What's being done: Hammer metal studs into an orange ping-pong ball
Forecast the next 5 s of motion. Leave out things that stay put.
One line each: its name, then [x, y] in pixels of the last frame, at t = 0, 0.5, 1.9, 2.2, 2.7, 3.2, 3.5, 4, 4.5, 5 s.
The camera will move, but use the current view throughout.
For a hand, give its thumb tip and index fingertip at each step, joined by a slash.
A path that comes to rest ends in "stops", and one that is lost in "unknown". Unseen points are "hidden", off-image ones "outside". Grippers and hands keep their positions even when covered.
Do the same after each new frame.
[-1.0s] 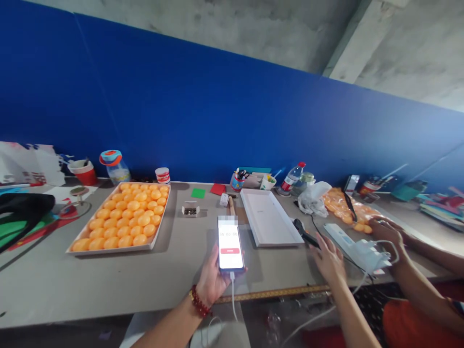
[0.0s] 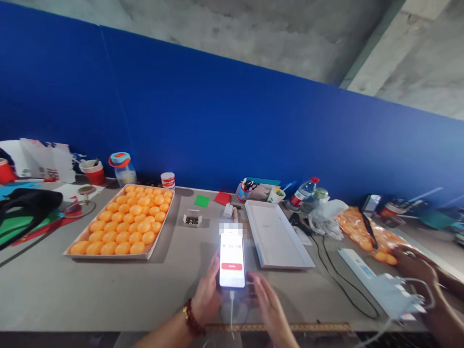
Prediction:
smartphone with white cable: [238, 258] [247, 255] hidden [251, 265] [247, 268] [288, 277] [331, 296] [330, 285] [321, 271] [311, 264]

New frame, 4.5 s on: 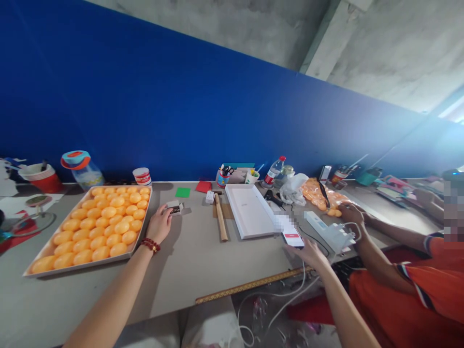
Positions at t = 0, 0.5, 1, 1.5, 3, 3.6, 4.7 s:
small open box of metal studs: [175, 208] [174, 207] [175, 208] [175, 209] [177, 213] [177, 213] [184, 218]
small white box: [210, 197] [210, 197] [210, 197] [210, 197] [210, 195] [188, 180] [187, 180]
wooden-handled hammer: [220, 216] [220, 216] [220, 216] [220, 216] [220, 216] [220, 216] [204, 207]
left hand: [170, 216]/[173, 209] [170, 216]/[173, 210] [170, 217]/[174, 210] [170, 217]/[174, 210] [169, 220]/[174, 213] [171, 219]/[176, 213] [178, 224]/[182, 212]
right hand: [287, 243]/[297, 240] [282, 238]/[292, 235] [293, 239]/[301, 233] [285, 231]/[291, 222] [211, 200]/[207, 191] [185, 181]/[193, 174] [215, 210]/[211, 211]

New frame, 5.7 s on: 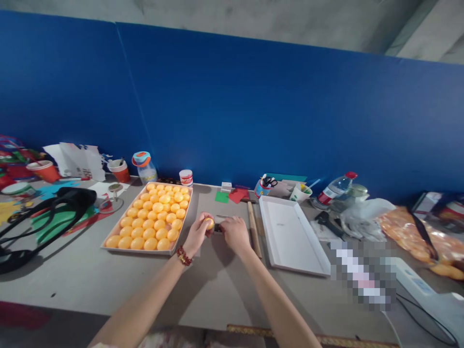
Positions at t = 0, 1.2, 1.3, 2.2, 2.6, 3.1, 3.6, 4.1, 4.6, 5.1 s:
orange ping-pong ball: [210, 224] [209, 233] [210, 234] [203, 233] [204, 234] [204, 232] stops
left hand: [211, 221]/[213, 222] [215, 232]/[218, 229] [216, 233]/[218, 232] [209, 230]/[209, 237] [209, 231]/[210, 236] [209, 230]/[209, 236] stops
right hand: [224, 227]/[221, 230] [231, 216]/[228, 217] [234, 213]/[228, 211] [236, 214]/[227, 208] [241, 217]/[231, 212] [231, 218]/[223, 216] [265, 224]/[258, 220] [234, 219]/[227, 214] [242, 232]/[233, 227] [274, 303]/[260, 283]

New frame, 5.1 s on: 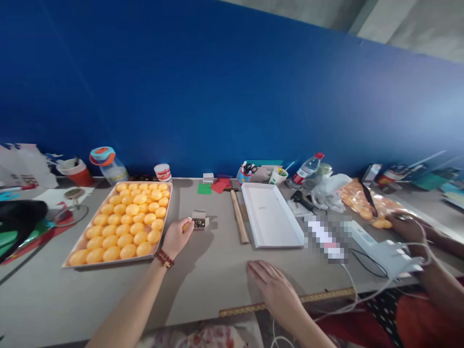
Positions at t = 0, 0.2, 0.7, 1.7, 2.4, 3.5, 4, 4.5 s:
orange ping-pong ball: [186, 226] [186, 226] [186, 227] [189, 227] [187, 225] [186, 226] [194, 225] [200, 225]
left hand: [194, 222]/[194, 228] [193, 222]/[194, 226] [193, 223]/[195, 226] [195, 223]/[197, 228] [188, 217]/[193, 220] [186, 216]/[192, 223] [193, 225]/[199, 218] [200, 227]/[203, 217]
right hand: [260, 280]/[246, 265] [295, 294]/[276, 277] [344, 340]/outside [247, 216]/[243, 220] [205, 219]/[205, 221] [207, 218]/[207, 219] [208, 225]/[209, 222] [209, 225]/[210, 220]

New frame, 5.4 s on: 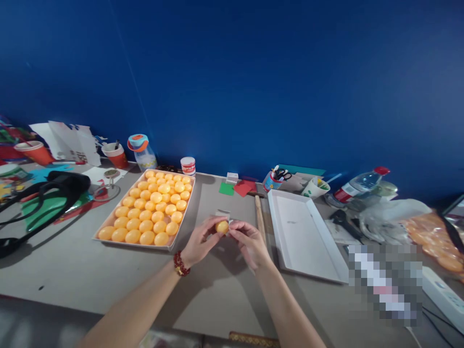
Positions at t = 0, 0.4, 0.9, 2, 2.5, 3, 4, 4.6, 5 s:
orange ping-pong ball: [222, 227] [222, 228] [223, 227] [222, 225] [222, 225] [222, 226] [224, 230] [209, 219] [210, 220]
left hand: [222, 232]/[228, 220] [223, 233]/[228, 221] [223, 234]/[228, 220] [222, 232]/[228, 218] [222, 233]/[227, 218] [222, 234]/[227, 219] [223, 235]/[228, 221] [209, 218]/[213, 211] [213, 221]/[217, 214]
right hand: [232, 232]/[233, 228] [231, 233]/[232, 232] [232, 234]/[233, 233] [232, 229]/[233, 231] [232, 227]/[232, 230] [232, 228]/[232, 231] [230, 228]/[233, 230] [233, 225]/[230, 224] [255, 222]/[251, 213]

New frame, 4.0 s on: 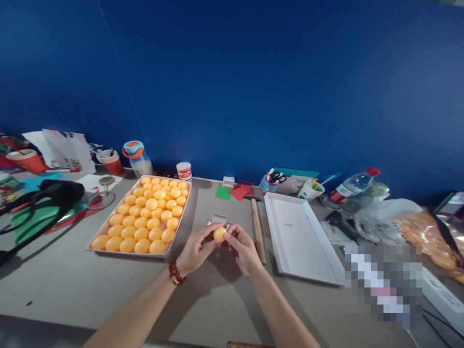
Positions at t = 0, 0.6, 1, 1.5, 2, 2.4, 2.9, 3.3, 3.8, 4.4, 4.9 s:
orange ping-pong ball: [220, 235] [205, 224] [206, 225] [209, 224] [205, 218] [204, 217] [203, 216] [205, 217] [205, 219] [199, 227] [200, 230]
wooden-handled hammer: [257, 227] [257, 227] [256, 220] [261, 220] [234, 230] [232, 235] [230, 236] [232, 236] [242, 228] [224, 218] [221, 216]
left hand: [219, 240]/[224, 225] [205, 223]/[209, 216] [208, 226]/[212, 219] [211, 229]/[213, 215] [208, 222]/[208, 210] [206, 221]/[206, 208] [206, 221]/[205, 208] [205, 221]/[206, 208] [204, 221]/[207, 212] [200, 223]/[204, 223] [202, 225]/[206, 226]
right hand: [226, 232]/[229, 235] [229, 229]/[227, 229] [251, 226]/[248, 217] [261, 224]/[263, 208] [236, 239]/[233, 234] [234, 246]/[232, 239] [233, 246]/[231, 241] [233, 246]/[231, 243] [241, 238]/[239, 239] [230, 233]/[226, 226] [227, 229]/[224, 224]

